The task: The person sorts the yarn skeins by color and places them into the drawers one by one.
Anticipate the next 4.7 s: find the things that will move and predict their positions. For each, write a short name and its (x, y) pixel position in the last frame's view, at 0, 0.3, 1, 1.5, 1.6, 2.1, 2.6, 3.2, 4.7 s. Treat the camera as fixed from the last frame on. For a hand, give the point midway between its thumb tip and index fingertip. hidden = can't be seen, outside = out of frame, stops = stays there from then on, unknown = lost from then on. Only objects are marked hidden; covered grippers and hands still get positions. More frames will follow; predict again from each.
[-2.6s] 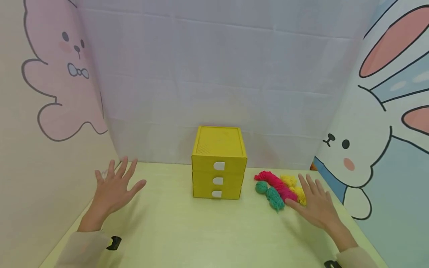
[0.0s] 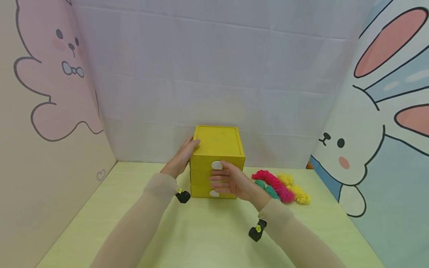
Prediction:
yellow drawer with white handle: (217, 164) (217, 164) (217, 164) (217, 167) (217, 167) (217, 170) (217, 173) (217, 178) (218, 180)
right hand: (214, 168) (213, 166) (213, 166) (213, 171) (213, 172) (214, 178) (213, 184) (212, 192) (223, 206)

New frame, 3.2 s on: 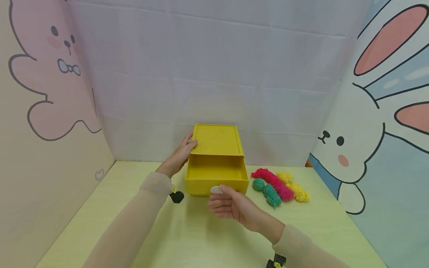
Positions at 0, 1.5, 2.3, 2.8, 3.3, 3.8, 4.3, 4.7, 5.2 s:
teal yarn skein: (271, 196) (271, 196) (271, 196) (271, 196) (270, 198) (268, 201) (268, 201) (268, 185) (258, 160)
right hand: (212, 191) (223, 205) (264, 192) (268, 189) (266, 195) (263, 199) (265, 198) (263, 182) (254, 158)

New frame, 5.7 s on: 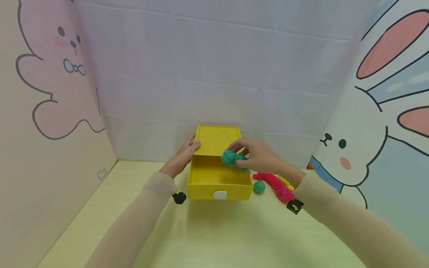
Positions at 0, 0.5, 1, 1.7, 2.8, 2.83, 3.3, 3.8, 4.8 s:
teal yarn skein: (235, 160) (221, 165) (212, 171) (206, 177) stops
right hand: (231, 158) (217, 163) (208, 168) (200, 175) (207, 170) (209, 169) (236, 160) (253, 166) (257, 182)

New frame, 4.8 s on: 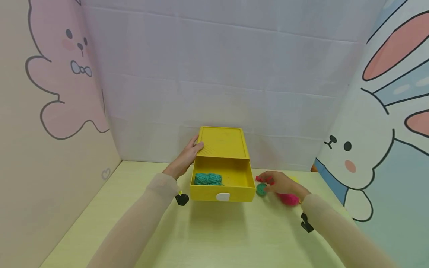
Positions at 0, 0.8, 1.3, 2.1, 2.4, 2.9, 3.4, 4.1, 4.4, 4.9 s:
small teal yarn ball: (261, 190) (262, 192) (263, 195) (268, 178) (267, 174) (258, 166) (243, 169) (231, 178) (230, 179) (234, 181)
right hand: (260, 184) (257, 191) (259, 194) (262, 179) (262, 175) (253, 167) (238, 171) (227, 180) (226, 181) (228, 178)

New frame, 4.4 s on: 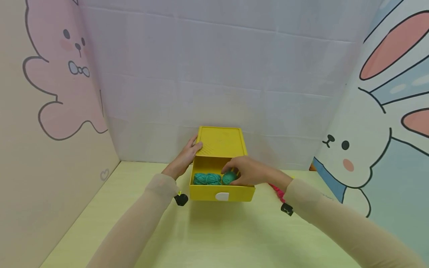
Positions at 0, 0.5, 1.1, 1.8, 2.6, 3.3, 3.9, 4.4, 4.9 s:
yellow drawer with white handle: (222, 182) (222, 182) (222, 182) (222, 182) (222, 182) (221, 179) (221, 172) (221, 166) (221, 165)
right hand: (225, 180) (227, 177) (245, 168) (254, 191) (235, 204) (218, 193) (218, 178) (218, 170) (218, 168)

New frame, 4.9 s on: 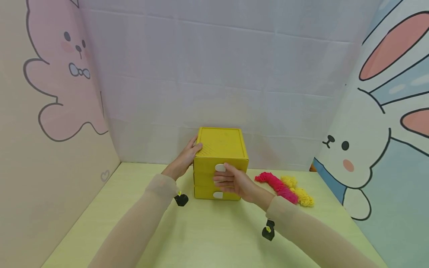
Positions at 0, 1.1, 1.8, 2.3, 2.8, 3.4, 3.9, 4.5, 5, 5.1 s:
right hand: (218, 169) (220, 178) (219, 186) (217, 184) (215, 184) (215, 183) (216, 184) (216, 188) (216, 191) (216, 192)

